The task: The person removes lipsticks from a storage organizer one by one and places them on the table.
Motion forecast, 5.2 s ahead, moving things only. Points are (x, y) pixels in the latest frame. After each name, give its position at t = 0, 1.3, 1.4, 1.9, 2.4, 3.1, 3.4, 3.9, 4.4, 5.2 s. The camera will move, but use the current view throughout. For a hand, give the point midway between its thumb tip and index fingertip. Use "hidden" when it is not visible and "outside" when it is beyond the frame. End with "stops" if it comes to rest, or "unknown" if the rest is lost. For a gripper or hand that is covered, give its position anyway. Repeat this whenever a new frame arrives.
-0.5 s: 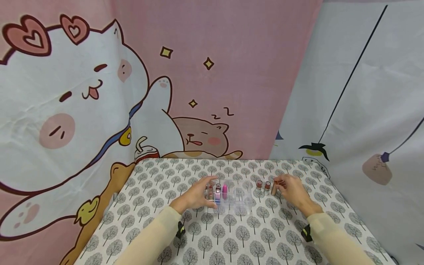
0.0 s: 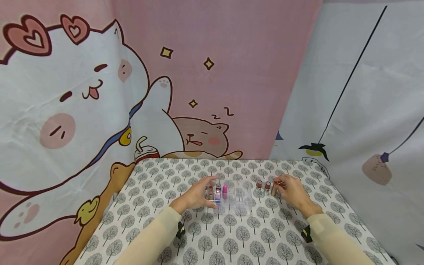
right hand: (281, 185) (279, 180) (279, 179) (270, 179) (255, 186) (237, 188) (234, 189) (232, 188) (230, 190) (229, 191)

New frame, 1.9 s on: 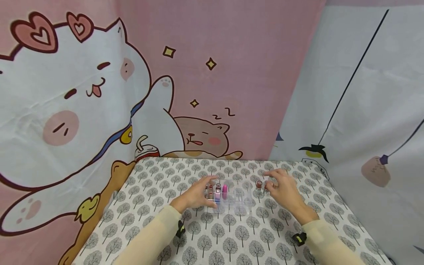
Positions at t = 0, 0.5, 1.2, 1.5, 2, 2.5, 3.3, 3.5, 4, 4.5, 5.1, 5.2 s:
hot pink lipstick tube: (225, 191) (225, 191) (225, 191) (225, 191) (225, 191) (225, 191) (225, 191) (224, 191) (225, 190) (226, 187) (228, 184) (229, 184)
right hand: (270, 179) (255, 186) (237, 188) (234, 188) (232, 188) (230, 190) (229, 191) (228, 191) (228, 190) (229, 186) (233, 182) (233, 182)

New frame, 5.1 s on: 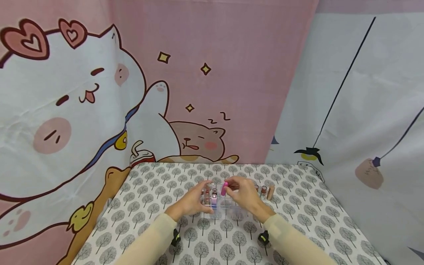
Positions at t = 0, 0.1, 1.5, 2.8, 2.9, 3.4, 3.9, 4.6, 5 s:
hot pink lipstick tube: (225, 188) (225, 188) (254, 181) (282, 182) (282, 183) (279, 191) (279, 193) stops
right hand: (229, 186) (230, 186) (260, 177) (289, 178) (288, 180) (287, 187) (285, 190) stops

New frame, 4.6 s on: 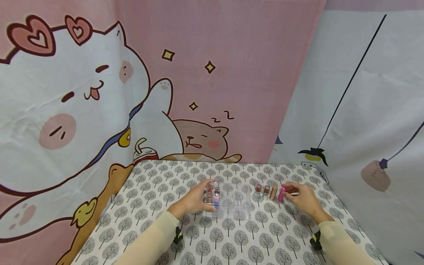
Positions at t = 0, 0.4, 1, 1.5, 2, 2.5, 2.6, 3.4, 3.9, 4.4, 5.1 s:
right hand: (288, 191) (288, 191) (288, 188) (284, 184) (274, 183) (263, 184) (260, 185) (240, 192) (229, 194) (222, 197) (220, 198)

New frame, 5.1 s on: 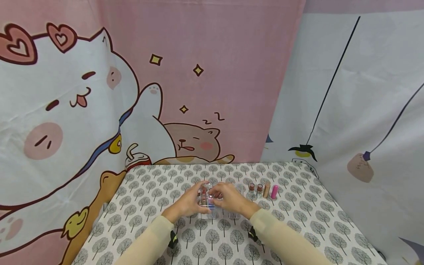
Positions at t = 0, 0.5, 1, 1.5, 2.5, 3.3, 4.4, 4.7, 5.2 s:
pink and blue lipstick tube: (211, 202) (211, 203) (212, 202) (212, 201) (216, 195) (224, 193) (242, 186) (247, 187) (252, 189)
right hand: (214, 199) (214, 200) (215, 200) (216, 198) (220, 191) (228, 190) (247, 183) (253, 182) (258, 185)

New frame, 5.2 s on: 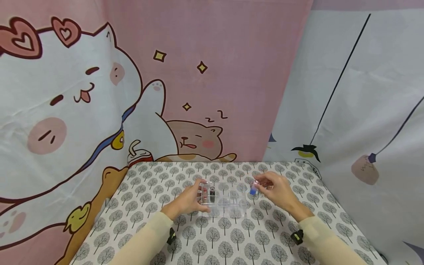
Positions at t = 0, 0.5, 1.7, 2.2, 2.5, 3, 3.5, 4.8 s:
pink and blue lipstick tube: (254, 188) (256, 194) (255, 198) (254, 198) (255, 199) (254, 199) (254, 199) hidden
right hand: (260, 184) (262, 190) (260, 195) (260, 194) (260, 194) (260, 189) (253, 188) (224, 189)

